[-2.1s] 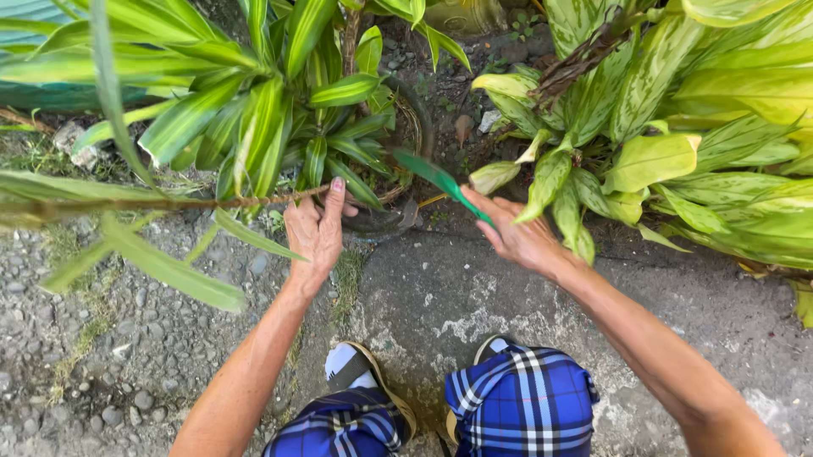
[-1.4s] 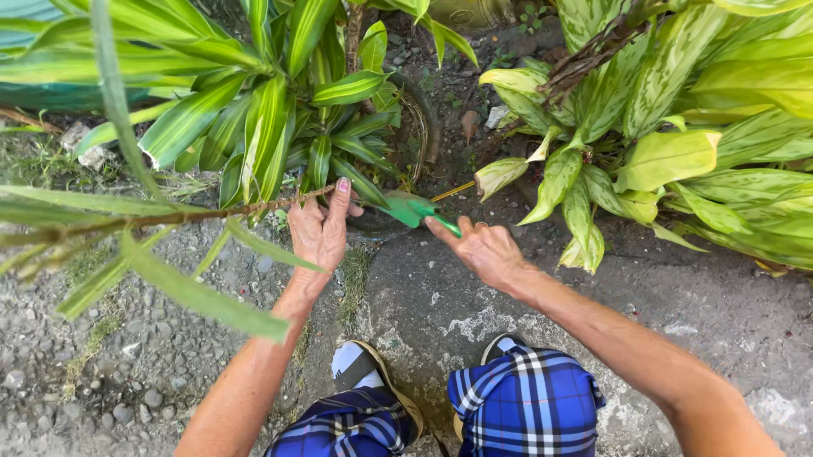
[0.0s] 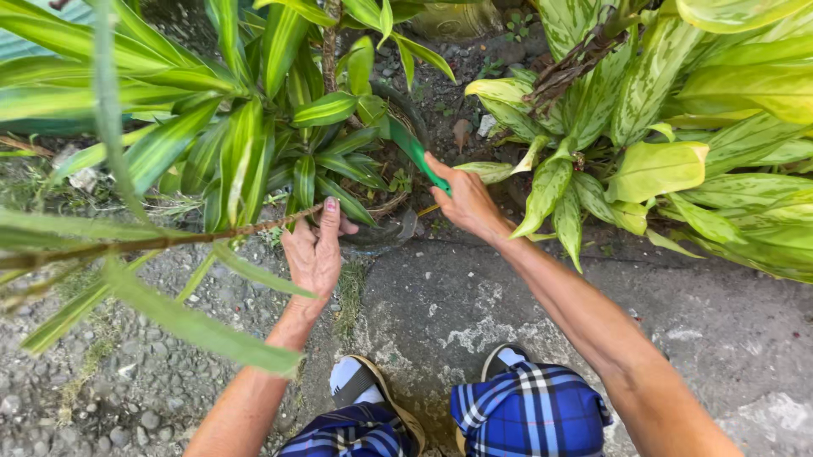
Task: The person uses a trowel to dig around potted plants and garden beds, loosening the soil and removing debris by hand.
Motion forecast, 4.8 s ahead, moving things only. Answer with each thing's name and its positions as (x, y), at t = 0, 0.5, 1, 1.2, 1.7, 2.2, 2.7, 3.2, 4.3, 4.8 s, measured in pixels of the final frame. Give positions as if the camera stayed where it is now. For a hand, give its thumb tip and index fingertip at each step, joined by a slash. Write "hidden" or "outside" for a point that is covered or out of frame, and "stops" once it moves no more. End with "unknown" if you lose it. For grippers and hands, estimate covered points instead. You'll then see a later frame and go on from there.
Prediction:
green garden trowel: (414, 151) (426, 142) (433, 157) (425, 170) (422, 163) (421, 159) (426, 197) (396, 228) (544, 243) (601, 255)
left hand: (331, 202)/(340, 209) (349, 224)/(337, 205) (342, 223)/(343, 219) (364, 214)/(358, 198) (379, 199)/(372, 190) (368, 194)/(364, 186) (349, 220)/(345, 209) (324, 202)/(328, 202) (479, 252)/(471, 249) (630, 231)/(635, 215)
right hand: (431, 188)/(425, 145) (445, 168)/(423, 128) (485, 190)/(455, 161) (464, 204)/(435, 171) (463, 189)/(432, 161) (464, 193)/(434, 164) (477, 239)/(446, 205) (447, 257)/(408, 228) (573, 296)/(568, 257) (623, 301)/(629, 300)

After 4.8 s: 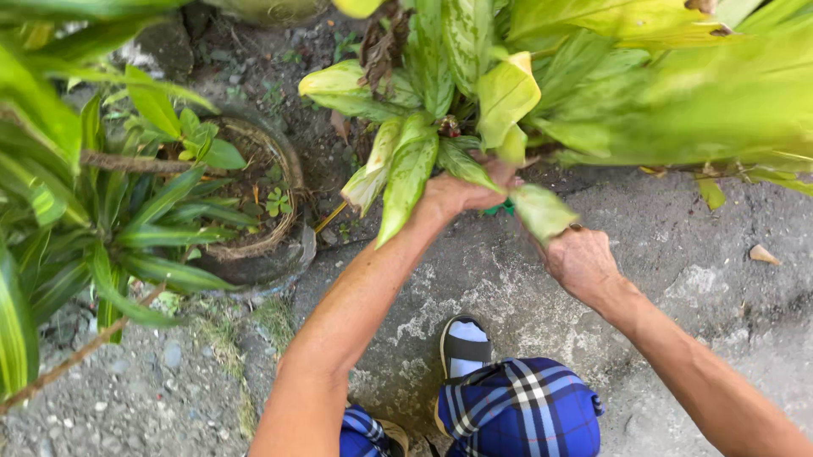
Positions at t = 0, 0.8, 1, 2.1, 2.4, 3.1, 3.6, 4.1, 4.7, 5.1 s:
green garden trowel: (504, 207) (516, 202) (505, 205) (527, 189) (511, 185) (504, 191) (547, 171) (533, 206) (445, 228) (421, 156)
left hand: (518, 178)/(520, 159) (533, 143)/(539, 122) (534, 138)/(538, 120) (529, 114)/(529, 103) (529, 115)/(530, 104) (527, 118)/(530, 105) (526, 121)/(533, 104) (467, 223)/(467, 214) (474, 121)/(433, 61) (483, 119)/(446, 55)
right hand: (536, 245)/(540, 242) (538, 239)/(528, 206) (534, 248)/(522, 213) (580, 233)/(570, 206) (547, 221)/(533, 195) (551, 237)/(530, 206) (567, 222)/(564, 189) (561, 250)/(558, 221) (514, 264)/(487, 237) (488, 217)/(472, 207)

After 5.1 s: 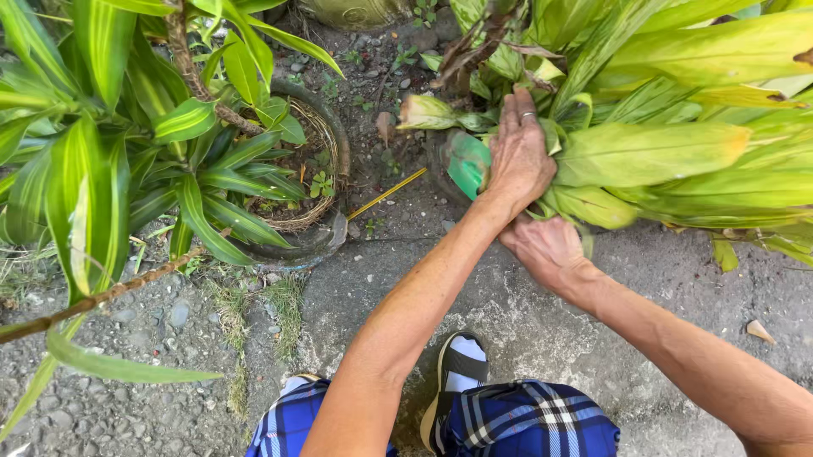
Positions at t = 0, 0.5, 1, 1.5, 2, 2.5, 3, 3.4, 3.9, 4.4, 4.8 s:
green garden trowel: (470, 171) hidden hidden hidden outside hidden hidden hidden hidden hidden outside
left hand: (536, 147)/(515, 84) (503, 125)/(488, 77) (479, 132)/(481, 80) (467, 176)/(477, 113) (467, 320)/(423, 275) unknown
right hand: (523, 238)/(508, 226) (475, 222)/(470, 216) (465, 215)/(469, 219) (533, 256)/(518, 240) unknown

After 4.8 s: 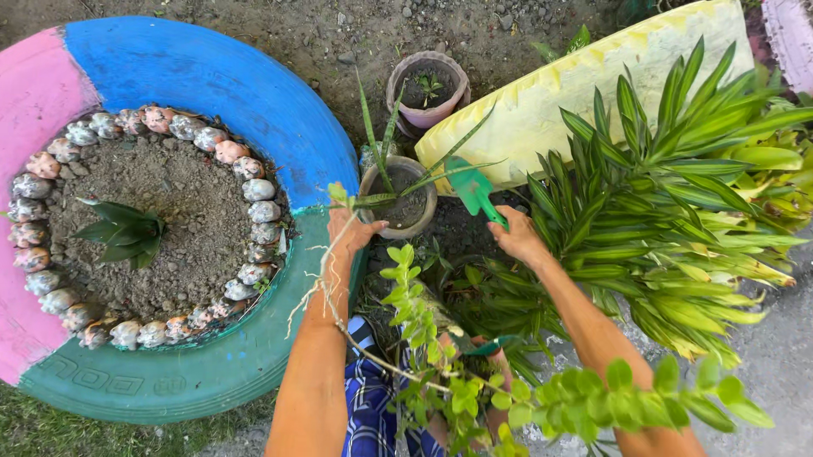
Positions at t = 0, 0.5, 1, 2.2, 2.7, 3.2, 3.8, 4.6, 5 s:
green garden trowel: (476, 193) (457, 200) (435, 201) (423, 224) (440, 194) (420, 177) (431, 190) (380, 126) outside
left hand: (386, 226)/(343, 190) (408, 210)/(370, 164) (391, 227)/(356, 198) (388, 229)/(356, 199) (386, 226)/(354, 198) (387, 228)/(357, 201) (390, 231)/(370, 217) (293, 296)/(270, 282) (201, 355)/(179, 349)
right hand: (491, 227)/(491, 215) (481, 236)/(479, 210) (449, 235)/(452, 212) (452, 254)/(438, 228) (478, 224)/(459, 198) (460, 195)/(436, 183) (476, 213)/(453, 191) (450, 198)/(441, 157) (48, 349)/(35, 306)

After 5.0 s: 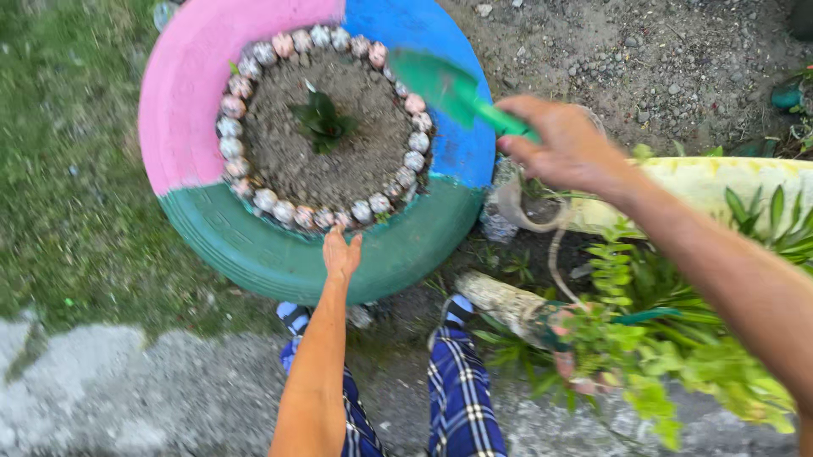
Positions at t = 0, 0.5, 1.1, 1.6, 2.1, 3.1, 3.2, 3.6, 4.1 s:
green garden trowel: (460, 99) (356, 211) (376, 164) (372, 133) (365, 114) (370, 188) (354, 183) (334, 181) (319, 172)
left hand: (361, 238)/(343, 227) (284, 223)/(262, 202) (315, 182)/(295, 158) (317, 173)/(301, 153) (316, 169)/(304, 151) (324, 167)/(312, 151) (328, 172)/(314, 153) (303, 160)/(300, 146) (301, 155)/(294, 142)
right hand: (503, 147)/(496, 121) (365, 234)/(368, 225) (384, 189)/(384, 170) (382, 156)/(378, 145) (376, 137)/(376, 120) (396, 215)/(384, 199) (382, 209)/(364, 191) (362, 207)/(344, 188) (342, 192)/(328, 171)

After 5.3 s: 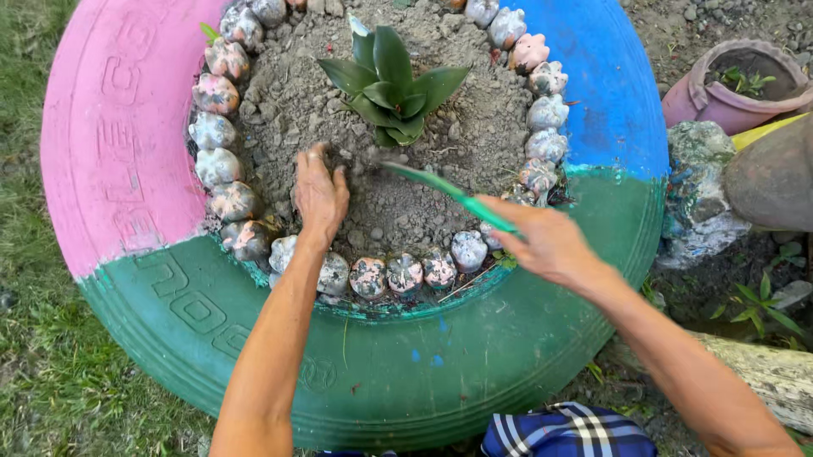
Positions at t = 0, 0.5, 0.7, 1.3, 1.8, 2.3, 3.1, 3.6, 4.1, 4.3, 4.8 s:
green garden trowel: (455, 194) (512, 57) (423, 45) (433, 28) (423, 37) (455, 55) (515, 100) (520, 169) (442, 201) (396, 185) (510, 168)
left hand: (339, 171)/(322, 144) (342, 146)/(319, 92) (348, 141)/(330, 79) (345, 148)/(327, 79) (351, 145)/(339, 93) (359, 156)/(347, 104) (348, 169)/(337, 124) (357, 178)/(333, 142) (335, 181)/(318, 145) (338, 164)/(322, 122) (319, 127)/(300, 96)
right hand: (492, 238)/(478, 196) (550, 73)/(576, 65) (435, 58)/(456, 45) (455, 49)/(478, 31) (443, 53)/(463, 37) (487, 81)/(509, 68) (549, 134)/(572, 122) (572, 202)/(571, 182) (514, 225)/(472, 194) (433, 217)/(414, 178) (547, 191)/(551, 164)

